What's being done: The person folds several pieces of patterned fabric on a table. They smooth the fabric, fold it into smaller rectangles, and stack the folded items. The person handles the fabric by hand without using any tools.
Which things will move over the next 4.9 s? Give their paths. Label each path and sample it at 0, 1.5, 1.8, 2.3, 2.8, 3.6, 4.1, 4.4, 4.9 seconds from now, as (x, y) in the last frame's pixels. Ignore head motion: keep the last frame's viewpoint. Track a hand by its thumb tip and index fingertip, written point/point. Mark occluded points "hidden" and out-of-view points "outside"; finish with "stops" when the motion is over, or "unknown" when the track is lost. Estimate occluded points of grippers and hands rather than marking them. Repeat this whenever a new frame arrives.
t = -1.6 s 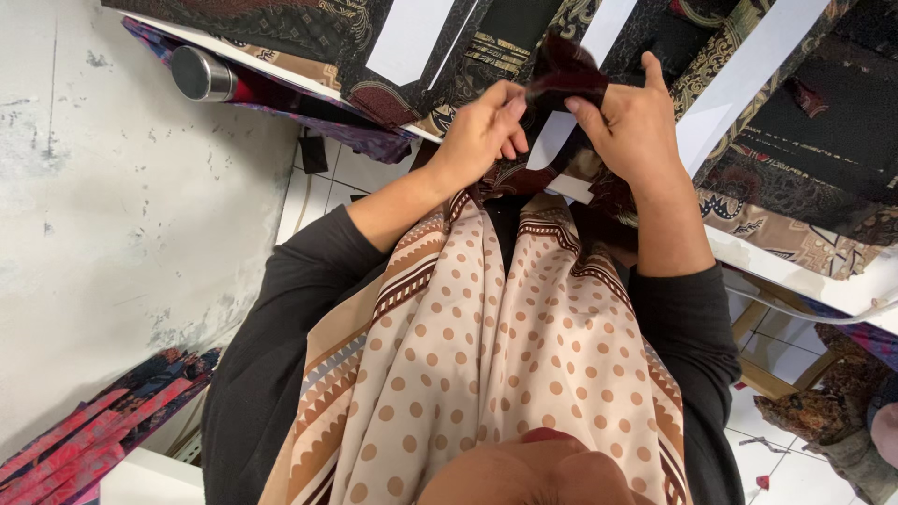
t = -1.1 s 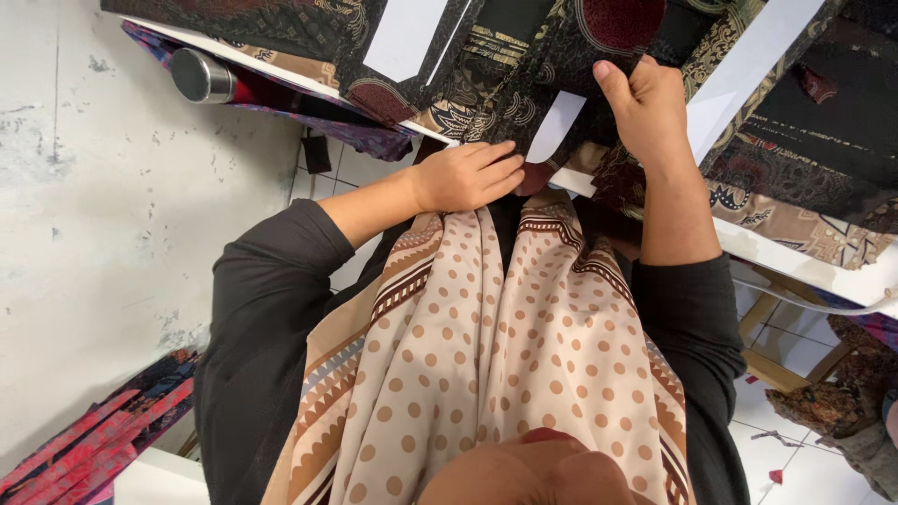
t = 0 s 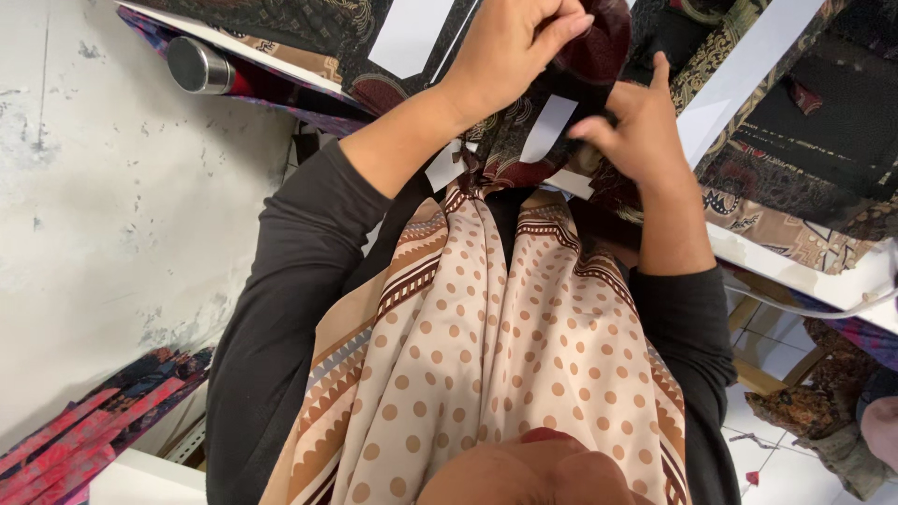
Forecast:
left hand: (590, 21)/(580, 26) (527, 180)/(523, 162) (544, 138)/(534, 127) (537, 203)/(541, 177) (526, 165)/(516, 150) (560, 199)/(549, 173) (522, 161)/(540, 148) (533, 172)/(539, 145) (575, 80)/(573, 70)
right hand: (573, 128)/(582, 99) (583, 97)/(584, 83) (582, 106)/(578, 94) (571, 102)/(578, 86) (573, 107)/(573, 87) (565, 108)/(570, 89) (569, 107)/(579, 95) (569, 110)/(580, 95) (567, 122)/(581, 106)

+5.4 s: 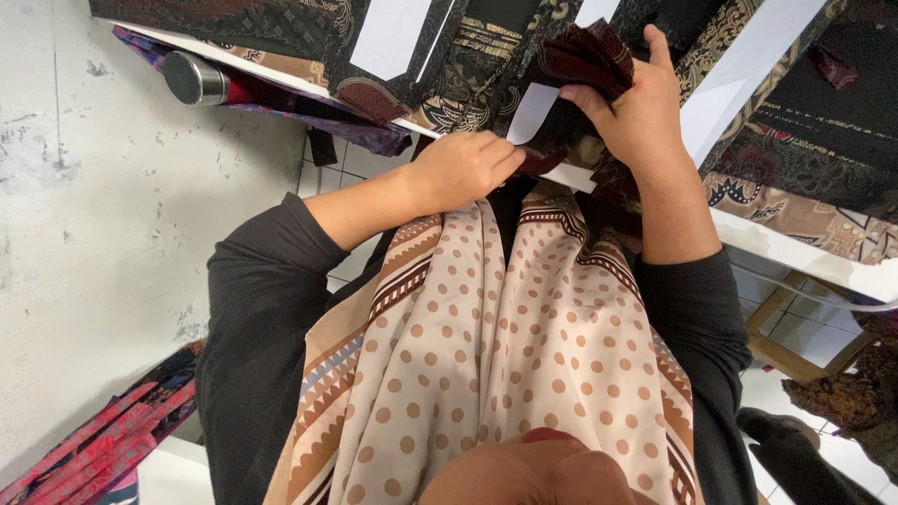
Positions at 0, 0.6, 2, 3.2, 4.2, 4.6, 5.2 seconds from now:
stack of dark patterned fabric strips with white interfacing: (572, 67) (579, 71) (566, 72) (572, 76) (574, 83) (554, 62) (541, 89)
left hand: (502, 172)/(521, 152) (548, 86)/(544, 77) (511, 189)/(527, 163) (543, 99)/(533, 90) (557, 119)/(530, 98) (501, 168)/(478, 110) (505, 159)/(499, 122)
right hand: (566, 92)/(573, 72) (567, 137)/(573, 75) (564, 99)/(568, 77) (564, 117)/(567, 74) (554, 114)/(569, 79) (588, 60)/(624, 25) (560, 100)/(556, 81)

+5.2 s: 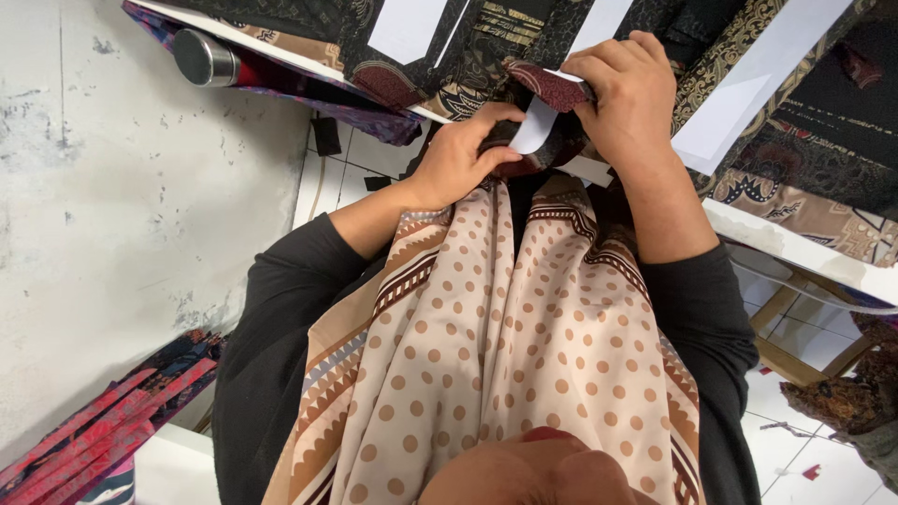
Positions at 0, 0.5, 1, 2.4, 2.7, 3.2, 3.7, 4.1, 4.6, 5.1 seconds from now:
stack of dark patterned fabric strips with white interfacing: (558, 84) (561, 83) (563, 74) (565, 71) (556, 75) (549, 88) (554, 73) (541, 90) (571, 69) (548, 94)
left hand: (519, 155)/(514, 116) (517, 129)/(501, 124) (501, 132)/(495, 105) (514, 145)/(495, 106) (519, 135)/(512, 87) (517, 99)/(519, 71) (504, 143)/(492, 122) (506, 76)/(511, 58) (526, 139)/(504, 127) (523, 85)/(530, 92)
right hand: (577, 96)/(575, 77) (578, 89)/(574, 82) (576, 80)/(577, 71) (581, 78)/(587, 61) (579, 90)/(578, 66) (569, 90)/(559, 65) (579, 90)/(573, 66) (542, 139)/(555, 78) (567, 84)/(577, 52) (572, 101)/(562, 76)

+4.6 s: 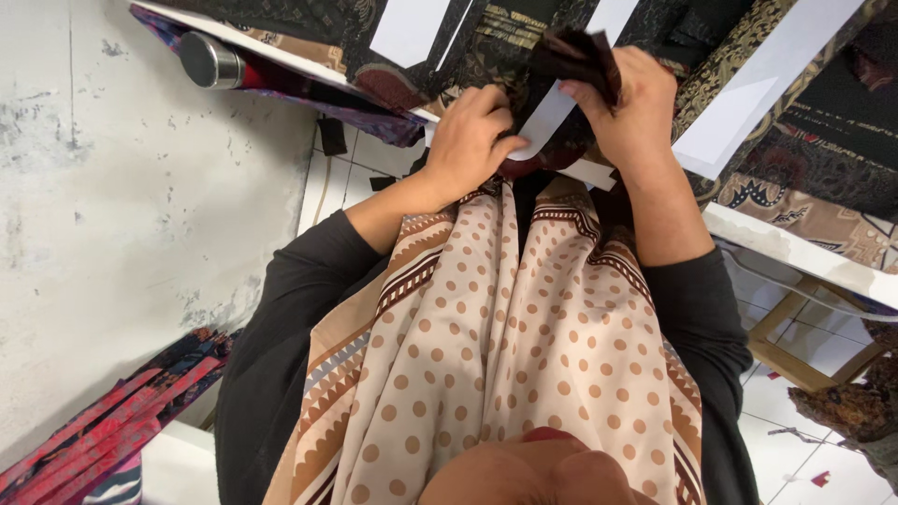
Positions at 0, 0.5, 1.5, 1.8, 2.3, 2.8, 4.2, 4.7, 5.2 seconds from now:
stack of dark patterned fabric strips with white interfacing: (570, 73) (547, 98) (546, 101) (557, 86) (585, 63) (583, 65) (557, 87) (577, 65) (575, 66)
left hand: (526, 142)/(504, 131) (522, 89)/(529, 96) (524, 119)/(520, 65) (523, 121)/(525, 61) (546, 122)/(529, 107) (558, 110)/(532, 74) (532, 93)/(532, 65) (533, 157)/(545, 131) (551, 100)/(542, 88)
right hand: (566, 87)/(575, 56) (571, 105)/(561, 80) (576, 118)/(553, 82) (576, 98)/(573, 65) (588, 76)/(591, 57) (580, 80)/(585, 49) (552, 124)/(567, 83) (587, 66)/(598, 47) (589, 74)/(595, 54)

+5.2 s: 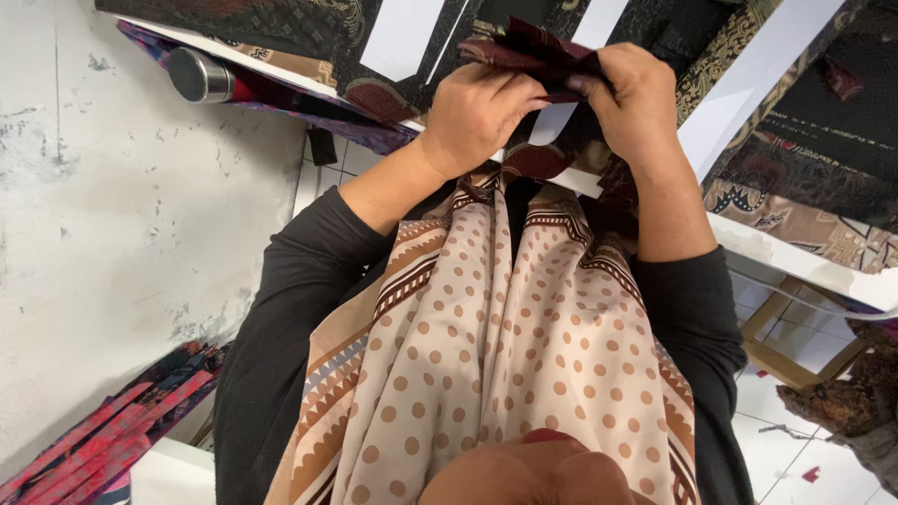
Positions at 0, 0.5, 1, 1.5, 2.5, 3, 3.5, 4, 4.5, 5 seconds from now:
stack of dark patterned fabric strips with white interfacing: (561, 67) (563, 69) (561, 71) (567, 65) (565, 64) (567, 63) (560, 83) (559, 73) (559, 64) (580, 70)
left hand: (539, 102)/(529, 90) (541, 183)/(541, 152) (523, 169)/(529, 153) (541, 146)/(538, 131) (511, 167)/(530, 147) (540, 113)/(540, 106) (564, 179)/(553, 162) (514, 180)/(527, 152) (546, 123)/(544, 113) (576, 55)/(564, 40)
right hand: (576, 75)/(581, 55) (569, 78)/(571, 53) (565, 76)/(569, 51) (572, 75)/(574, 53) (564, 77)/(577, 48) (570, 78)/(575, 58) (568, 85)/(567, 61) (561, 87)/(567, 61) (569, 82)/(574, 57) (556, 96)/(583, 61)

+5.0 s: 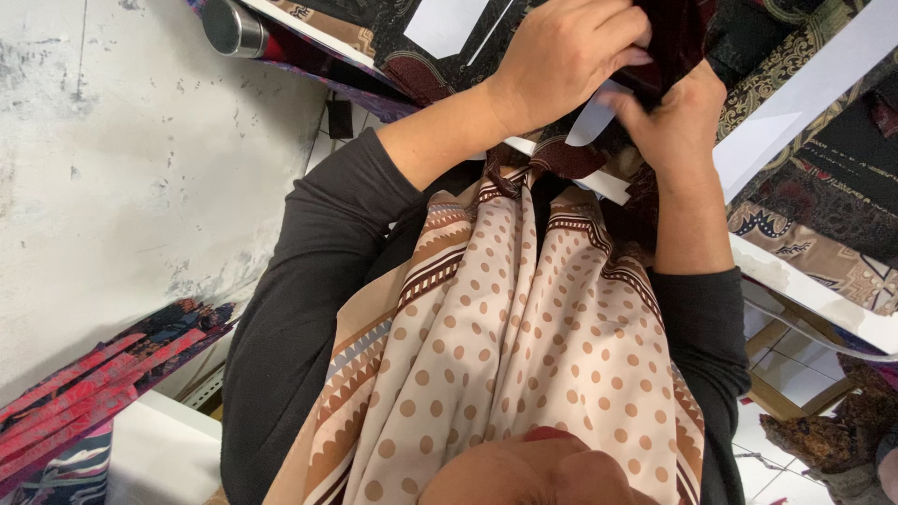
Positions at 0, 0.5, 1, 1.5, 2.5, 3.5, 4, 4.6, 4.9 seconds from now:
stack of dark patterned fabric strips with white interfacing: (638, 73) (613, 74) (619, 75) (632, 56) (633, 67) outside outside outside (866, 5)
left hand: (640, 57)/(630, 39) (553, 167)/(573, 152) (564, 138)/(584, 134) (584, 80)/(616, 55) (580, 113)/(578, 103) (676, 24)/outside (668, 1)/outside (704, 124)/(708, 68) (667, 137)/(696, 93)
right hand: (607, 98)/(641, 65) (615, 82)/(634, 61) (618, 85)/(633, 63) (636, 79)/(641, 49) (621, 79)/(634, 58) outside outside outside outside

